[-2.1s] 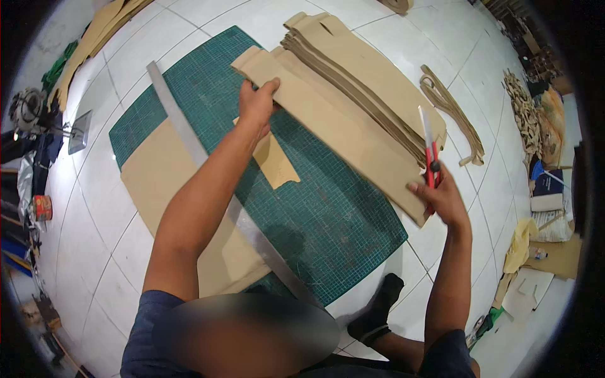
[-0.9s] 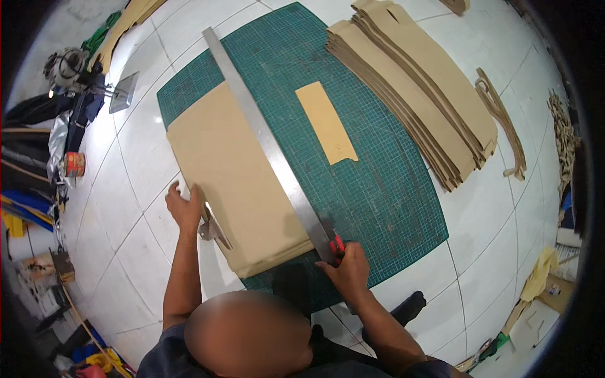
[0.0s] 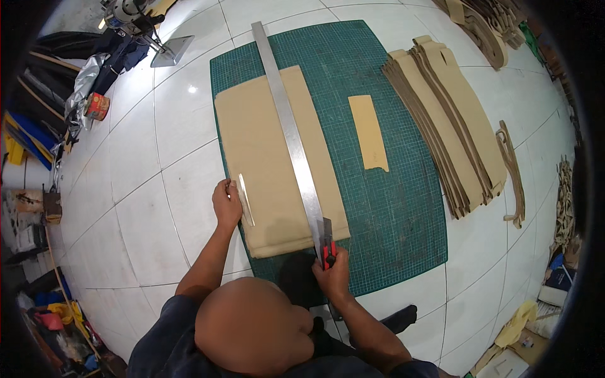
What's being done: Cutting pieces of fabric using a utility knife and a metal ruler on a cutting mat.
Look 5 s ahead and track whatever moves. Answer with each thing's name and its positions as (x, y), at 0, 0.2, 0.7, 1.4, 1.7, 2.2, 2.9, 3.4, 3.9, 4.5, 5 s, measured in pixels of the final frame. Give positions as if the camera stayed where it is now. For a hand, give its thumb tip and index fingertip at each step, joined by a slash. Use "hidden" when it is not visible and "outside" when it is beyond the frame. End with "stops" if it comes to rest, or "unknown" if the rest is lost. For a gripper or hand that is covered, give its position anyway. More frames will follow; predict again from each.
red utility knife: (328, 248) (330, 246) (407, 191) (421, 190) stops
long metal ruler: (298, 156) (298, 160) (317, 197) (317, 197) (317, 197) (317, 197) (308, 202) (304, 196) (294, 160) (290, 141) (291, 143)
yellow cardboard template: (369, 132) (369, 132) (369, 132) (369, 132) (367, 164) (374, 179) (341, 251) (336, 251) (348, 194) (307, 111) (302, 111)
left hand: (232, 183)/(231, 182) (232, 183)/(230, 181) (255, 183)/(256, 170) (423, 332)/(428, 314) (292, 258)/(292, 243) (306, 245)/(299, 220) (319, 235)/(319, 202) (317, 233)/(316, 202) (293, 124)/(280, 104) (294, 125)/(285, 104) (297, 131)/(283, 105)
right hand: (316, 262)/(330, 250) (317, 261)/(333, 250) (403, 202)/(415, 203) (357, 164)/(371, 151) (360, 157)/(380, 151) (371, 153)/(382, 143) (343, 228)/(350, 220) (338, 231)/(348, 220) (354, 166)/(359, 159) (306, 85)/(312, 82) (303, 86)/(310, 82)

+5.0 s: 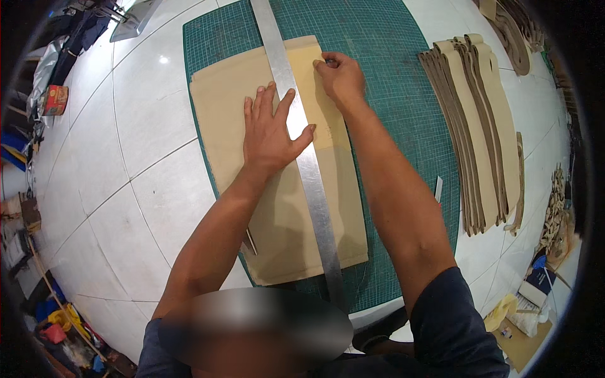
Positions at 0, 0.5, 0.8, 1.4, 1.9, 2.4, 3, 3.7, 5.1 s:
red utility knife: (439, 189) (439, 189) (439, 189) (439, 189) (439, 189) (439, 189) (427, 194) (309, 72) (350, 286)
long metal ruler: (304, 149) (305, 147) (305, 161) (320, 217) (321, 217) (317, 211) (312, 177) stops
yellow cardboard template: (314, 97) (312, 96) (317, 100) (362, 275) (356, 280) (353, 278) (402, 267) stops
left hand: (309, 128)/(291, 91) (306, 126)/(289, 92) (307, 126)/(288, 92) (296, 145)/(285, 82) (286, 154)/(285, 82) (284, 154)/(282, 81) (296, 178)/(284, 101) (299, 182)/(284, 106) (293, 179)/(282, 100)
right hand: (317, 64)/(325, 58) (313, 63)/(323, 56) (317, 68)/(330, 62) (367, 248)/(372, 239) (360, 252)/(365, 242) (356, 250)/(363, 240) (422, 209)/(435, 209) (310, 106)/(323, 94) (351, 308)/(358, 300)

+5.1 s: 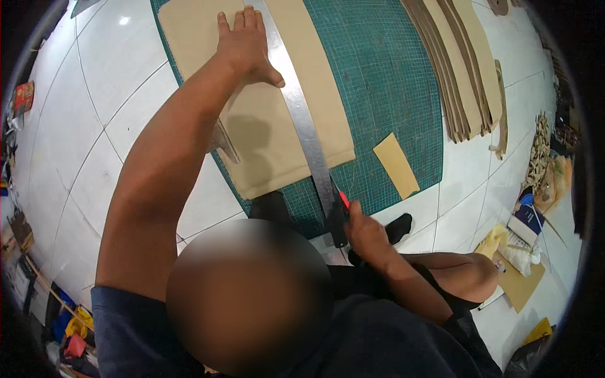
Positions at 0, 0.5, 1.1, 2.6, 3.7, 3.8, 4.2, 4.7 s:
red utility knife: (343, 198) (338, 76) outside outside (343, 185) (349, 201) (330, 46) outside
right hand: (348, 218)/(354, 208) (343, 109)/(355, 102) outside (292, 13)/(303, 5) (351, 208)/(357, 194) (357, 225)/(363, 212) (332, 78)/(343, 68) outside

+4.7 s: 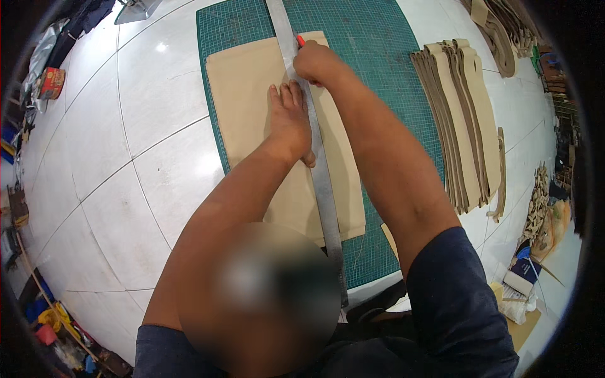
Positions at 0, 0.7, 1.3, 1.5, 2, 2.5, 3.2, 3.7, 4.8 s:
red utility knife: (301, 42) (351, 250) (332, 78) (311, 42) (306, 69) (357, 278) (303, 40) (311, 81) (366, 173)
tan fabric strip: (342, 161) (342, 161) (342, 161) (342, 161) (342, 161) (342, 161) (342, 161) (342, 161) (341, 139)
right hand: (302, 65)/(308, 59) (357, 268)/(360, 259) (334, 107)/(344, 100) (311, 67)/(320, 59) (318, 98)/(319, 92) (364, 293)/(369, 284) (308, 63)/(313, 61) (317, 110)/(320, 107) (345, 191)/(359, 188)

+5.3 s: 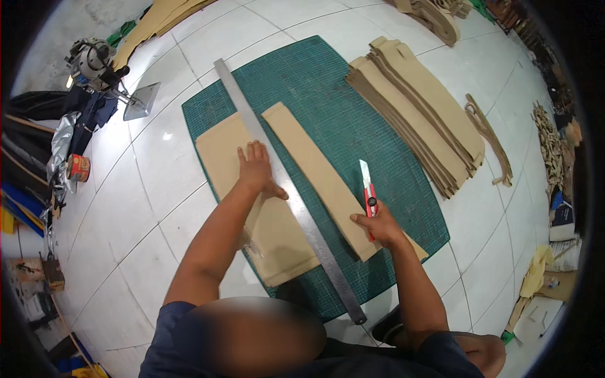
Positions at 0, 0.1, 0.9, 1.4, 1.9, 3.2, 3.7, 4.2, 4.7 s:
red utility knife: (370, 197) (371, 194) (477, 141) (382, 216) (338, 258) (339, 266) (392, 202) (409, 199) (409, 199)
long metal ruler: (288, 191) (288, 191) (288, 191) (288, 191) (287, 183) (279, 191) (277, 195) (280, 192) (272, 192)
yellow cardboard template: (417, 249) (417, 249) (417, 249) (417, 249) (417, 249) (417, 249) (417, 249) (393, 235) (358, 206)
tan fabric strip: (323, 178) (324, 180) (428, 121) (412, 110) stops
folded tan fabric stack: (268, 215) (268, 215) (268, 215) (268, 215) (254, 198) (264, 198) (260, 196) stops
metal bulldog clip: (250, 246) (250, 246) (250, 246) (250, 246) (246, 237) stops
left hand: (282, 198)/(261, 145) (289, 196)/(268, 153) (391, 85)/(373, 76) (292, 118)/(280, 103) (245, 218)/(227, 207) (248, 224)/(237, 213) (241, 158)/(219, 140) (261, 146)/(234, 126) (256, 150)/(230, 129)
right hand: (352, 216)/(364, 207) (356, 213)/(367, 205) (466, 159)/(471, 147) (378, 229)/(389, 226) (329, 278)/(342, 268) (327, 282)/(336, 269) (384, 217)/(394, 217) (387, 239)/(404, 227) (358, 186)/(362, 179)

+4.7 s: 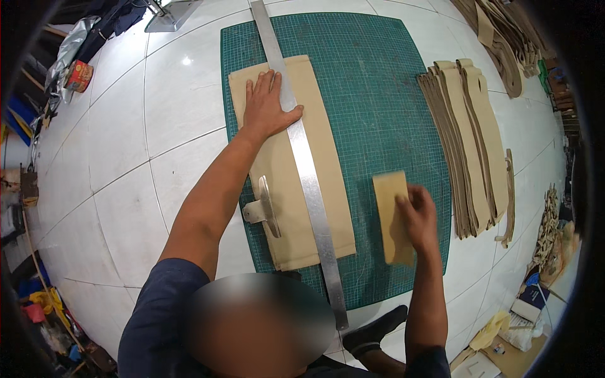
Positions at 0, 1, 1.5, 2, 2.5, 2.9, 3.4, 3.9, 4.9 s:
long metal ruler: (302, 161) (303, 149) (303, 157) (299, 185) (299, 184) (297, 182) (304, 169) stops
yellow cardboard template: (393, 217) (319, 108) (321, 111) (356, 263) (347, 264) (343, 266) (347, 269) (366, 234) (317, 110)
left hand: (304, 107)/(281, 72) (299, 103)/(282, 75) (300, 104)/(284, 77) (296, 97)/(281, 71) (318, 228)/(324, 200) (317, 230)/(322, 200) (313, 203)/(305, 157) (294, 169)/(283, 100) unknown
right hand: (405, 198)/(409, 191) (315, 82)/(326, 76) (322, 83)/(330, 78) (360, 245)/(364, 240) (352, 247)/(360, 239) (350, 249)/(358, 240) (350, 248)/(359, 240) (374, 211)/(381, 204) (316, 84)/(325, 77)

